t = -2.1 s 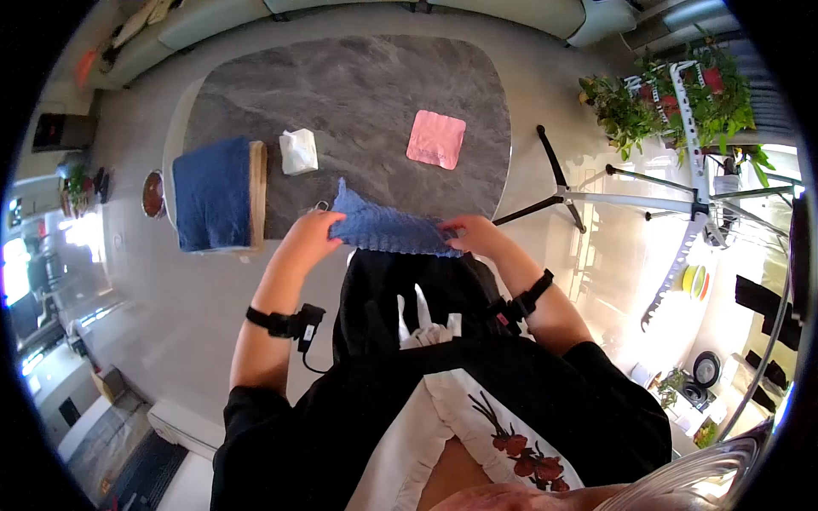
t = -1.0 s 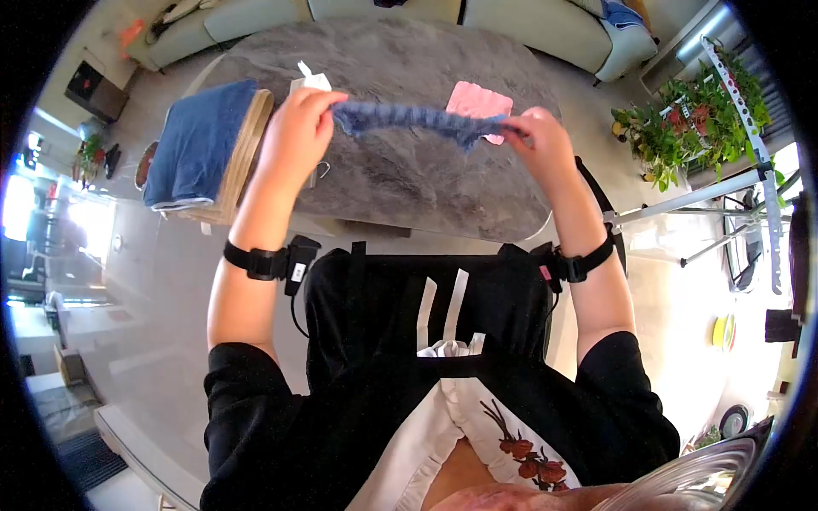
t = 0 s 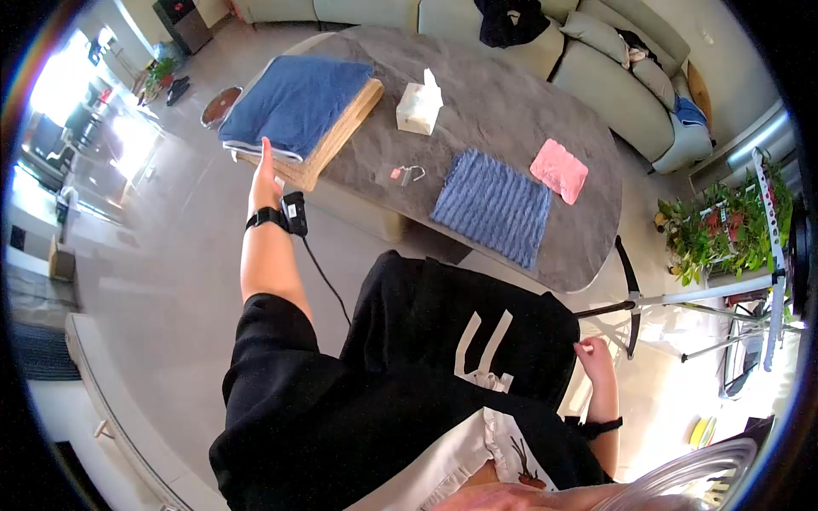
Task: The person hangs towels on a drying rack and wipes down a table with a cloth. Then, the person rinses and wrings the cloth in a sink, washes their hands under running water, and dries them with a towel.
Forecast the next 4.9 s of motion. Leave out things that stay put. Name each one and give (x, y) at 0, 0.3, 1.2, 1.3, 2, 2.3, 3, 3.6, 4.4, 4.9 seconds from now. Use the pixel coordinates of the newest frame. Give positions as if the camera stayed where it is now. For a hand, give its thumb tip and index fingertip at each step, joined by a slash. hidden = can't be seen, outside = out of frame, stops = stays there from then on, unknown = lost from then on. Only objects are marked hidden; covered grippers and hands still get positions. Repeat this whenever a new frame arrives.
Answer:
stack of folded blue and beige towels: (300, 112) (299, 112) (422, 168) (509, 200) (780, 258) hidden (768, 315) (782, 329) (766, 325) (763, 322)
left hand: (265, 139)/(276, 161) (280, 148)/(295, 158) (409, 215)/(422, 148) (467, 238)/(479, 171) unknown
right hand: (576, 345)/(585, 343) (575, 352)/(580, 348) (542, 307)/(514, 304) (543, 325)/(516, 318) unknown

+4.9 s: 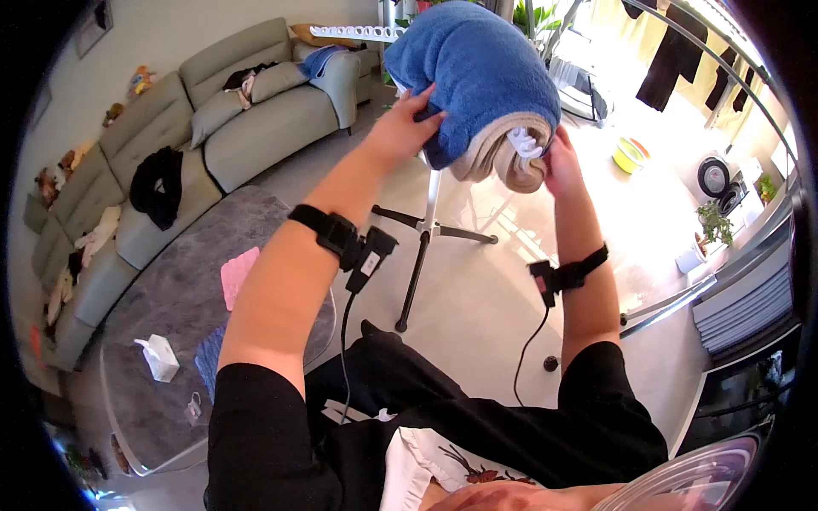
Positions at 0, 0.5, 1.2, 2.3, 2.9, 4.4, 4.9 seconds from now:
blue ribbed cloth: (210, 358) (210, 358) (210, 358) (210, 358) (210, 358) (248, 363) (241, 299)
stack of folded blue and beige towels: (476, 89) (599, 91) stops
small pink cloth: (239, 276) (239, 276) (239, 276) (432, 164) (507, 47) hidden hidden
left hand: (443, 116)/(430, 87) (384, 73)/(373, 67) (192, 377)/(193, 369) (181, 405)/(184, 399) (170, 428)/(173, 422) (266, 379)/(244, 357) (253, 312)/(236, 292)
right hand: (550, 126)/(545, 114) (599, 134)/(582, 118) (337, 278)/(335, 270) (451, 52)/(437, 40) (526, 6)/(538, 10) (271, 385)/(252, 360) (260, 321)/(242, 295)

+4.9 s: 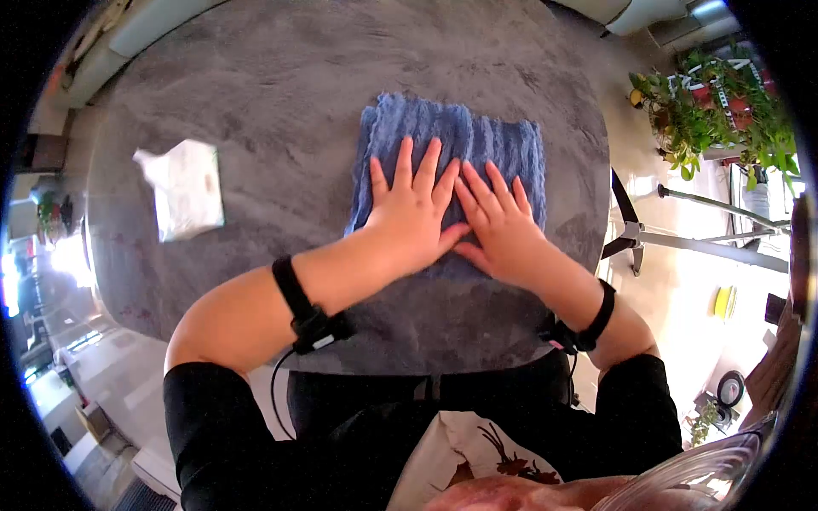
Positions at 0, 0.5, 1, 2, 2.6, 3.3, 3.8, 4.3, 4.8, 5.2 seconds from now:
blue ribbed cloth: (450, 183) (454, 178) (446, 133) outside (445, 27) (455, 94) (464, 248) (479, 83) (489, 13) (516, 22)
left hand: (461, 228)/(450, 162) (459, 230)/(450, 167) (439, 155)/(429, 107) outside (437, 32)/(424, 4) (450, 103)/(443, 63) (454, 274)/(449, 221) (469, 97)/(466, 59) (479, 11)/outside (508, 12)/outside
right hand: (459, 249)/(461, 180) (456, 252)/(460, 183) (459, 153)/(458, 112) outside (449, 33)/(453, 10) (461, 110)/(462, 74) (471, 277)/(472, 231) (482, 102)/(478, 65) (489, 11)/outside (520, 18)/(520, 1)

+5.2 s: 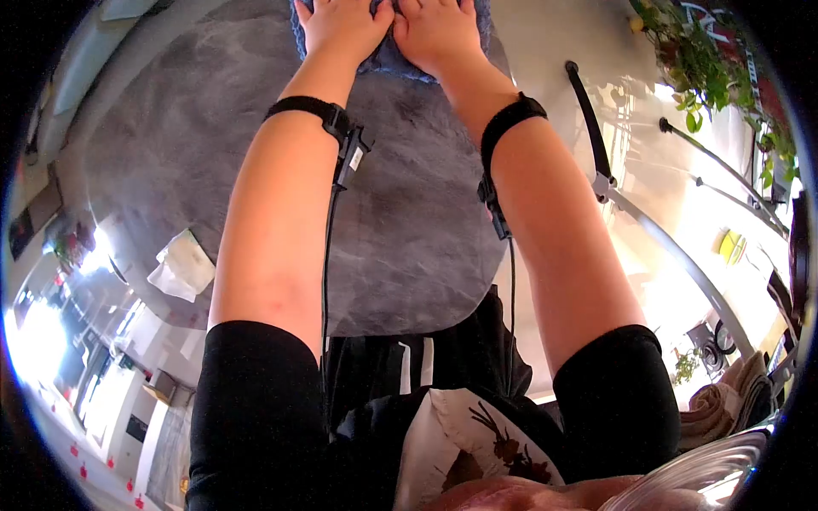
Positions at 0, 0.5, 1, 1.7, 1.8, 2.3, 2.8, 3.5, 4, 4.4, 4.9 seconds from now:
blue ribbed cloth: (391, 23) (453, 90) (460, 202) (431, 191) (426, 170) (414, 67) (420, 100) (423, 207) (419, 286) (454, 241) (395, 282)
right hand: (398, 11)/outside (461, 97)/(473, 59) (468, 225)/(484, 193) (430, 211)/(438, 174) (428, 187)/(433, 147) (417, 69)/(418, 31) (425, 104)/(436, 66) (423, 222)/(432, 187) (420, 306)/(423, 278) (464, 255)/(474, 226) (394, 295)/(404, 271)

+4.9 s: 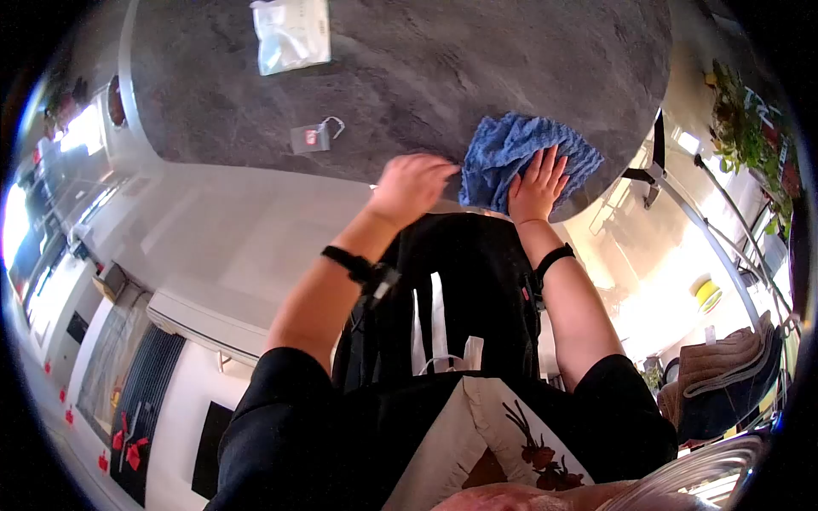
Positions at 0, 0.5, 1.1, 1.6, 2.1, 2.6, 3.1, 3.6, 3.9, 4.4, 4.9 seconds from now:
blue ribbed cloth: (524, 157) (477, 115) (481, 114) (484, 114) (485, 116) (485, 117) (464, 110) (322, 119) (405, 136) (363, 117) (303, 106)
small clear plastic bag with chain: (313, 137) (326, 135) (315, 140) (450, 38) (454, 11) stops
white tissue pack: (291, 34) (291, 34) (291, 34) (291, 34) (291, 34) outside stops
left hand: (442, 183)/(452, 167) (326, 129)/(317, 126) (306, 140)/(300, 134) (439, 50)/(424, 40) (315, 67)/(269, 14) outside (443, 142)/(452, 104) (307, 142)/(295, 116) (410, 146)/(412, 115) (361, 125)/(364, 95) (300, 113)/(282, 92)
right hand: (515, 171)/(539, 148) (471, 119)/(500, 96) unknown

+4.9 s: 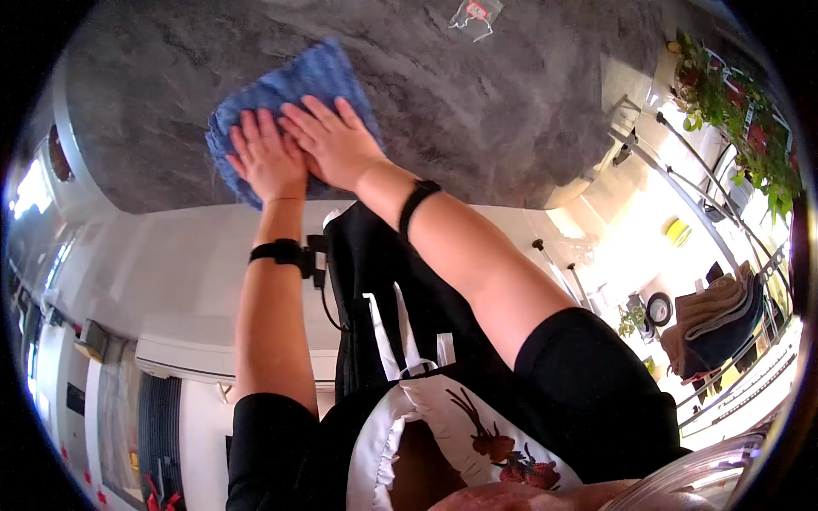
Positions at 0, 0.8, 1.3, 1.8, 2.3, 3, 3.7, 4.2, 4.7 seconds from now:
blue ribbed cloth: (294, 124) (189, 152) (165, 141) (154, 121) (116, 31) hidden hidden (110, 31) (112, 77)
left hand: (289, 132)/(264, 109) (191, 156)/(168, 136) (164, 141)/(146, 123) (157, 130)/(148, 99) (119, 31)/(119, 5) unknown
right hand: (302, 154)/(284, 120) (208, 167)/(180, 140) (186, 150)/(162, 126) (177, 142)/(159, 110) (119, 44)/(120, 15) unknown

